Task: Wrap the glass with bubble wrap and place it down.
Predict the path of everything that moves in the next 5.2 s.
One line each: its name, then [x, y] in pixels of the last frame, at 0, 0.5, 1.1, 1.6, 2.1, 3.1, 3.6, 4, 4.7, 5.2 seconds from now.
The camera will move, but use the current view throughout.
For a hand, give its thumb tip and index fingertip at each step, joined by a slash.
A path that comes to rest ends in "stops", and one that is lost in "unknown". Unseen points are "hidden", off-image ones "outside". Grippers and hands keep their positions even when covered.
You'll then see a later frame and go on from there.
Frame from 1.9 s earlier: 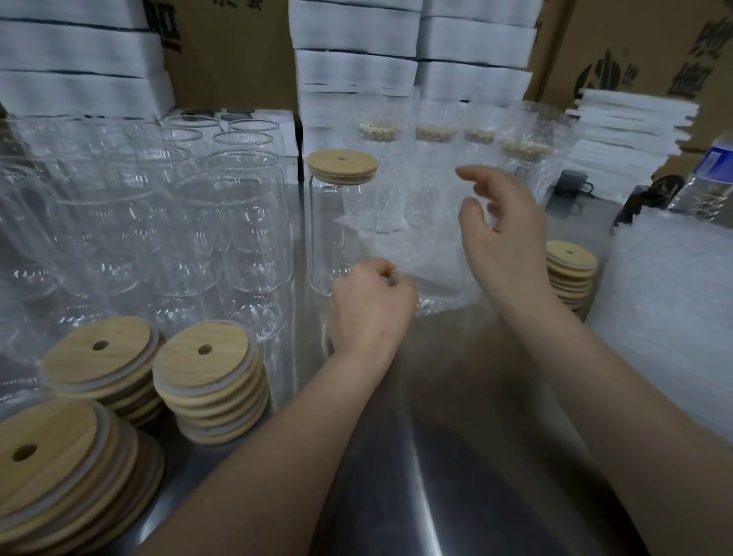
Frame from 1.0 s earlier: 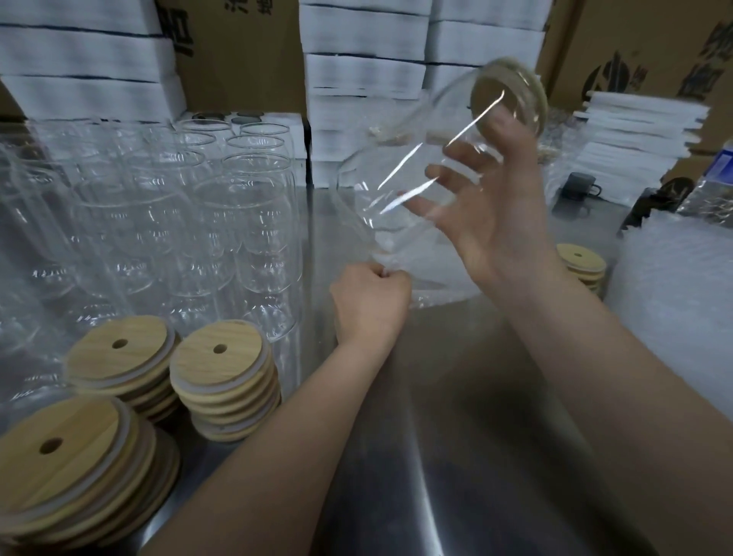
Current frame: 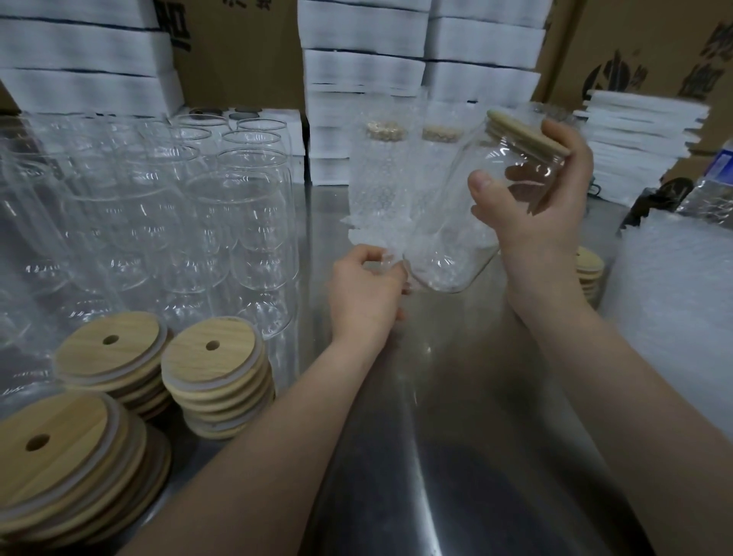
glass with wooden lid: [482, 205] [481, 196] [456, 201] [464, 195] [480, 203] [469, 199] [443, 209] [432, 237] [427, 243] [433, 250]
bubble wrap bag: [418, 250] [393, 239] [373, 234] [382, 240] [413, 236] [423, 231] [424, 236] [425, 252] [428, 234] [436, 230]
left hand: [403, 260]/[397, 256] [433, 278]/[386, 212] [426, 279]/[366, 210] [415, 260]/[376, 213] [440, 271]/[421, 207] [459, 277]/[369, 183] [461, 258]/[402, 206] [457, 245]/[406, 207] [442, 212]/[412, 191] [402, 176]/[404, 170]
right hand: [473, 169]/[536, 124] [500, 151]/[551, 144] [476, 164]/[531, 176] [455, 175]/[539, 152] [487, 166]/[549, 164] [461, 179]/[526, 142] [419, 206]/[478, 146] [425, 206]/[453, 167] [466, 199]/[454, 170] [499, 163]/[502, 166]

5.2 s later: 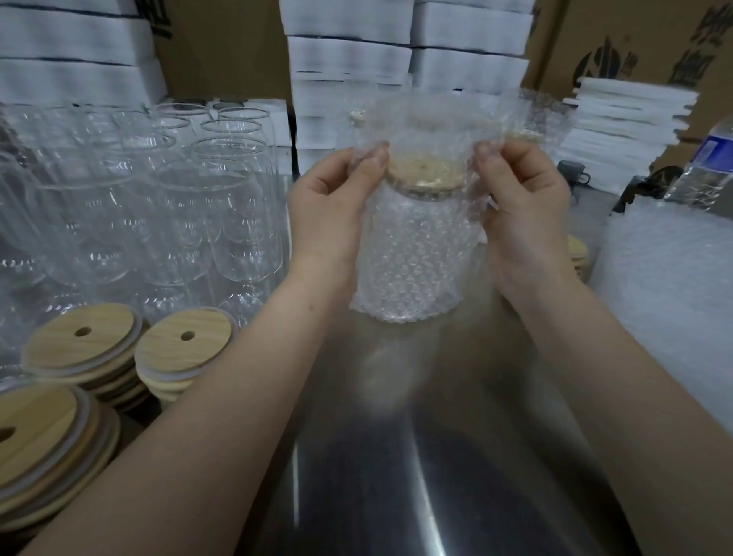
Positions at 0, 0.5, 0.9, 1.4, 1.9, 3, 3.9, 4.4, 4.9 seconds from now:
glass with wooden lid: [415, 238] [412, 237] [404, 234] [398, 229] [404, 230] [415, 236] [437, 215] [447, 186] [437, 181]
bubble wrap bag: [417, 218] [412, 226] [404, 231] [398, 221] [403, 219] [415, 226] [437, 211] [448, 181] [438, 176]
left hand: [380, 162]/[383, 157] [366, 174]/[369, 150] [342, 194]/[361, 169] [386, 305]/[366, 212] [382, 300]/[380, 242] [360, 195]/[376, 179] [429, 274]/[459, 233] [418, 284]/[437, 272] [417, 283]/[439, 268]
right hand: [478, 148]/[481, 151] [464, 186]/[468, 170] [459, 194]/[445, 186] [445, 193]/[434, 191] [457, 192]/[450, 182] [472, 185]/[474, 172] [398, 166]/[461, 155] [426, 132]/[483, 136] [415, 131]/[483, 132]

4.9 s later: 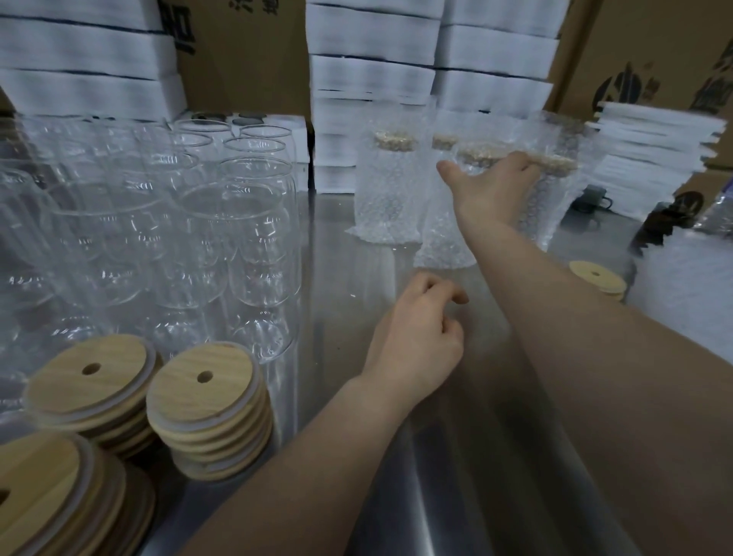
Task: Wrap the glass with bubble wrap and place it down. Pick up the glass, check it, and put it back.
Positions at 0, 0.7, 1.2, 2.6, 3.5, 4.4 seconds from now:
clear drinking glass: [244, 273] [244, 273] [253, 270] [396, 236] [385, 246] [384, 258]
left hand: [445, 315]/[468, 299] [418, 307]/[448, 310] [393, 331]/[391, 301] [414, 253]/[385, 226] [349, 215]/[385, 232] [334, 217]/[385, 235]
right hand: [443, 154]/[512, 156] [344, 149]/[344, 87] [267, 246]/[282, 222] [451, 226]/[422, 231] [383, 269]/[417, 207] [385, 267]/[414, 210]

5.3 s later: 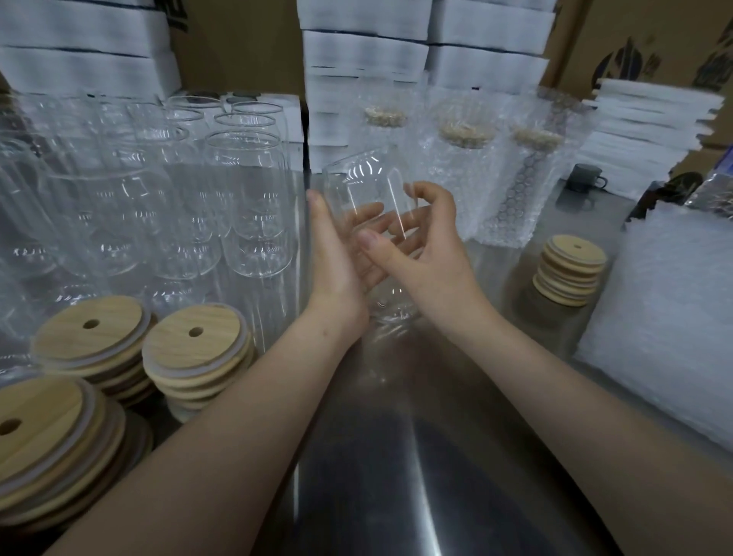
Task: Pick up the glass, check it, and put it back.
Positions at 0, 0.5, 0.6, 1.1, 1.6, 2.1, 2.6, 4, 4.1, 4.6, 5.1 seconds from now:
clear drinking glass: [374, 236] [374, 238] [369, 242] [374, 238] [387, 240] [369, 235] [382, 234] [408, 217] [412, 217] [395, 213] [399, 217]
left hand: [312, 191]/[381, 215] [305, 195]/[392, 211] [303, 201]/[377, 220] [333, 210]/[376, 220] [327, 194]/[396, 210] [318, 204]/[369, 211] [325, 202]/[387, 207] [347, 167]/[378, 162] [358, 171]/[381, 160] [359, 165]/[371, 176] [419, 160]/[376, 173]
right hand: [358, 236]/[401, 187] [388, 215]/[375, 206] [389, 213]/[401, 180] [362, 231]/[398, 186] [402, 205]/[386, 197] [344, 240]/[396, 183] [385, 207]/[400, 193] [374, 236]/[428, 162] [378, 234]/[431, 162] [364, 258]/[413, 172] [359, 254]/[408, 172]

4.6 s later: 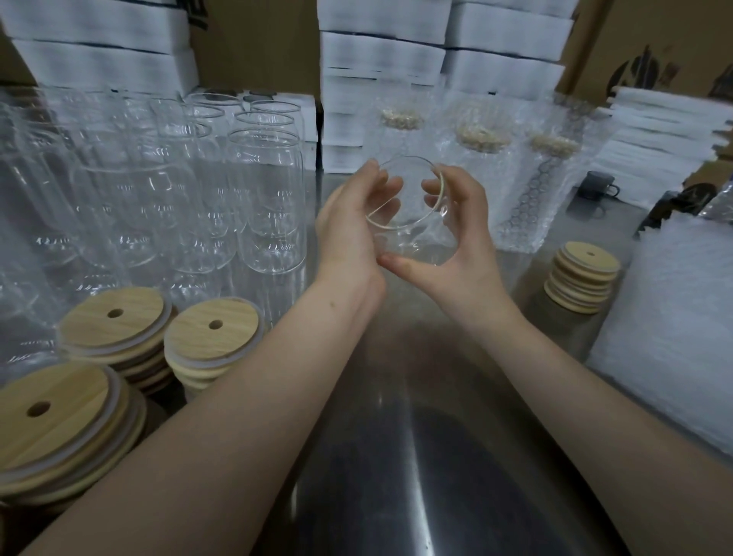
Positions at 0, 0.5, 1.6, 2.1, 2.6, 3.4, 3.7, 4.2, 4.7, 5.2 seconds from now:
clear drinking glass: [412, 214] [417, 219] [425, 219] [449, 223] [459, 248] [452, 246] [469, 240] [462, 240] [442, 238] [445, 246]
left hand: [378, 166]/[389, 177] [439, 163]/[394, 174] [382, 173]/[396, 171] [407, 196]/[408, 175] [496, 291]/[449, 197] [419, 201]/[447, 196] [437, 224]/[444, 192] [485, 265]/[448, 197] [419, 204]/[431, 199] [388, 210]/[421, 208]
right hand: [380, 258]/[432, 175] [376, 254]/[427, 174] [395, 250]/[435, 166] [462, 182]/[453, 182] [503, 200]/[439, 226] [489, 207]/[419, 226] [488, 211]/[430, 219] [484, 211]/[430, 215] [489, 209]/[415, 219] [498, 194]/[458, 215]

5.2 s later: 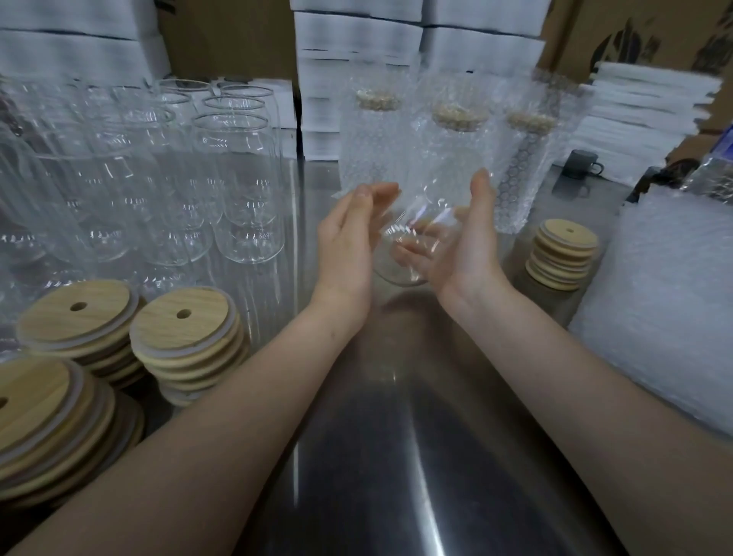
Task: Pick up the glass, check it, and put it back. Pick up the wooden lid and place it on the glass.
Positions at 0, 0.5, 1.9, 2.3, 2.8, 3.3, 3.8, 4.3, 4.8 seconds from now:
clear drinking glass: [421, 227] [405, 201] [361, 204] [349, 203] [344, 206] stops
round wooden lid: [568, 235] [568, 235] hidden [438, 210] [444, 216] [431, 206] [417, 205] [439, 196] [440, 198]
left hand: [361, 192]/[395, 189] [436, 254]/[366, 183] [399, 226]/[321, 180] [391, 225]/[299, 174] [395, 236]/[369, 141] [441, 284]/[458, 203] [437, 272]/[421, 184] [444, 287]/[456, 201] [428, 269]/[449, 207]
right hand: [473, 172]/[436, 197] [382, 200]/[439, 146] [530, 197]/[540, 178] [450, 190]/[434, 195] [422, 204]/[438, 192] [466, 183]/[425, 187] [434, 190]/[416, 180] [459, 178]/[448, 160] [451, 183]/[430, 189]

